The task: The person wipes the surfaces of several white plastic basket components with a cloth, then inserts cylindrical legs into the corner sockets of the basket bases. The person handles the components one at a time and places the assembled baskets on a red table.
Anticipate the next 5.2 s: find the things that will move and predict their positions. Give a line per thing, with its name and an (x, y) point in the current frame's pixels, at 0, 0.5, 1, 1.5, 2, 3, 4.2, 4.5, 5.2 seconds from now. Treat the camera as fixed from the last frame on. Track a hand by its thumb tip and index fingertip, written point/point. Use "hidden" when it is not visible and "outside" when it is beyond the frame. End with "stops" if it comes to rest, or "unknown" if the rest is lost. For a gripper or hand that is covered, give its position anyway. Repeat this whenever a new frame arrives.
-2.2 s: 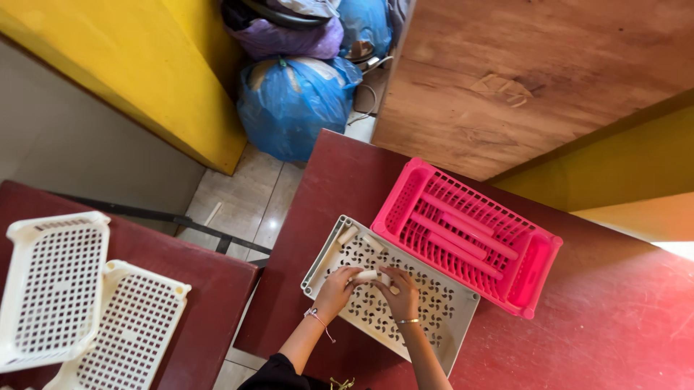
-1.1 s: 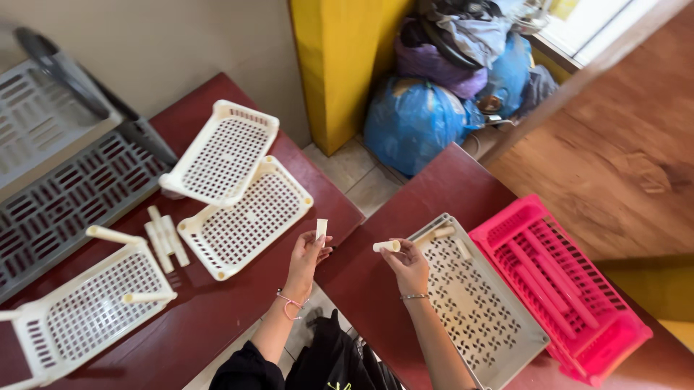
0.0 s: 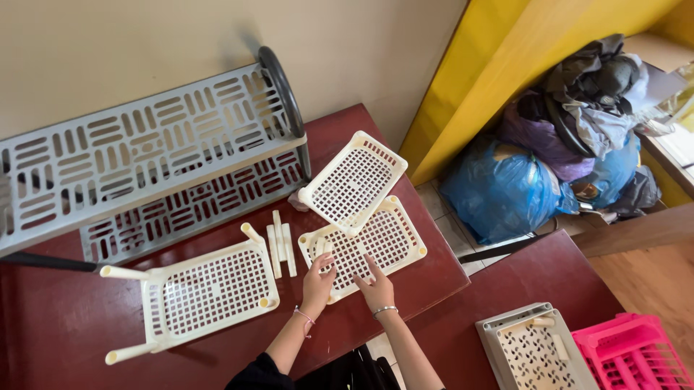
white basket with long corner posts: (211, 290) (211, 290) (211, 290) (211, 290) (211, 290) (211, 290) (211, 290) (226, 282) (220, 283)
short white cylindrical leg: (320, 249) (320, 234) stops
short white cylindrical leg: (543, 322) (543, 322) (543, 322) (543, 322) (543, 322) (496, 279) hidden hidden hidden
short white cylindrical leg: (560, 347) (560, 347) (560, 347) (560, 347) (560, 347) (520, 287) (307, 285) (304, 283) (300, 295)
left hand: (336, 269)/(329, 253) (399, 290)/(394, 289) (471, 312)/(494, 287) (476, 310)/(497, 298) (490, 308)/(503, 286) (486, 291)/(480, 272) (283, 311)/(273, 301) (289, 307)/(278, 299) (279, 304)/(279, 296)
right hand: (354, 278)/(367, 255) (436, 290)/(441, 290) (487, 332)/(519, 318) (496, 326)/(520, 313) (509, 329)/(519, 314) (501, 295)/(515, 283) (307, 294)/(306, 281) (309, 288)/(304, 276) (305, 298)/(304, 288)

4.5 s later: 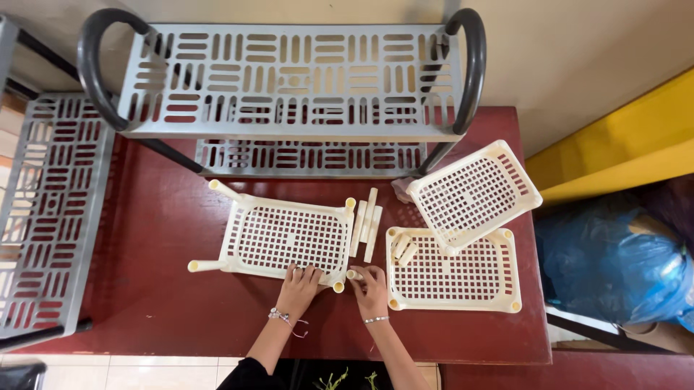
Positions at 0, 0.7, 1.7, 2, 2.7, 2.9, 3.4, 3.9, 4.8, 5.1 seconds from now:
white basket with long corner posts: (288, 239) (285, 242) (287, 241) (285, 245) (289, 241) (288, 241) (291, 235) (295, 238) (280, 250) (272, 257)
short white cylindrical leg: hidden hidden hidden hidden hidden hidden hidden hidden (192, 269) (169, 252)
short white cylindrical leg: (354, 275) (342, 282) (339, 282) hidden hidden hidden hidden hidden (342, 283) (336, 273)
left hand: (325, 284)/(318, 272) (320, 279)/(323, 272) (329, 284)/(326, 276) (332, 287)/(325, 280) (323, 283)/(324, 281) (327, 286)/(325, 281) (330, 283)/(325, 278) (319, 287)/(322, 273) (209, 257)/(214, 248) (190, 242)/(202, 232)
right hand: (353, 279)/(354, 266) (343, 284)/(346, 274) (340, 288)/(352, 262) (349, 286)/(347, 268) (342, 284)/(345, 267) (345, 283)/(342, 263) (351, 282)/(344, 267) (343, 281)/(345, 262) (346, 267)/(351, 248) (350, 237)/(349, 228)

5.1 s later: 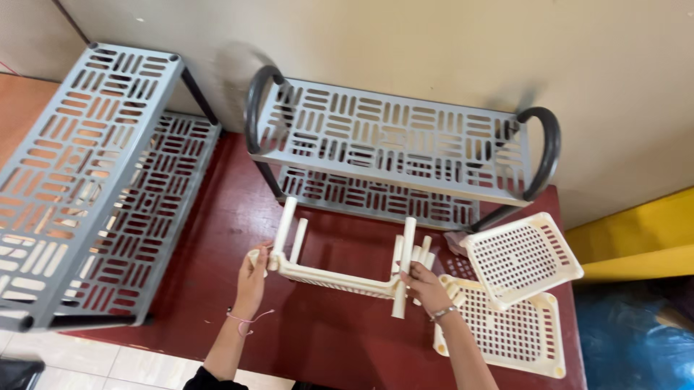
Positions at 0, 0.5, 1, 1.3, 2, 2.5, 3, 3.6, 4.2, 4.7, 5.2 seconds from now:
white basket with long corner posts: (337, 280) (322, 258) (318, 264) (323, 261) (328, 262) (327, 262) (326, 265) (326, 266) (322, 264) (326, 265) (328, 268)
short white cylindrical leg: (254, 257) (272, 266) (273, 267) (265, 269) (271, 267) (275, 267) (275, 265) (279, 263) (265, 252) stops
left hand: (264, 252)/(272, 246) (278, 269)/(271, 264) (280, 268)/(270, 266) (265, 275)/(270, 268) (270, 274)/(264, 267) (278, 271)/(270, 268) (279, 269)/(272, 266) (282, 265)/(276, 260) (284, 253)/(282, 232) (283, 259)/(279, 240) (285, 259)/(277, 237)
right hand: (403, 275)/(401, 267) (331, 273)/(349, 242) (295, 269)/(322, 267) (302, 263)/(326, 261) (300, 261)/(327, 261) (297, 262)/(325, 261) (294, 265)/(322, 266) (295, 264)/(321, 264) (289, 270)/(311, 247) (441, 321)/(456, 306) (447, 319)/(446, 300)

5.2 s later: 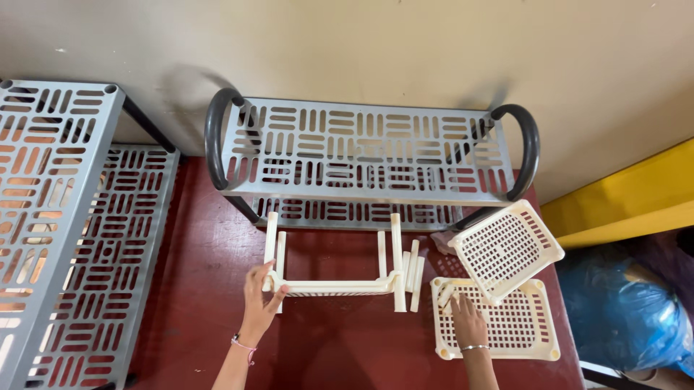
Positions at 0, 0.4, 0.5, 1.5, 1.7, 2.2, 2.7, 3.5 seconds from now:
white basket with long corner posts: (333, 287) (337, 283) (337, 283) (346, 281) (345, 280) (338, 280) (336, 308) (332, 291)
short white cylindrical leg: (451, 303) (457, 306) (454, 309) (395, 298) (393, 294) (390, 296) (414, 356) (406, 329)
short white cylindrical leg: (267, 285) (264, 279) (264, 279) (285, 300) (283, 298) (279, 297) (262, 279) hidden
short white cylindrical leg: (400, 297) (391, 289) (391, 289) (407, 287) (408, 287) (405, 288) (407, 278) (395, 246)
left hand: (286, 287)/(273, 265) (312, 276)/(307, 259) (314, 273)/(309, 257) (350, 278)/(338, 277) (351, 277)/(337, 278) (350, 287)/(331, 278) (340, 288)/(327, 269) (345, 272)/(336, 247)
right hand: (459, 310)/(454, 291) (450, 308)/(461, 300) (447, 311)/(457, 302) (389, 299)/(400, 296) (386, 296)/(395, 294) (384, 301)/(396, 299) (410, 352)/(424, 348) (397, 327)/(410, 325)

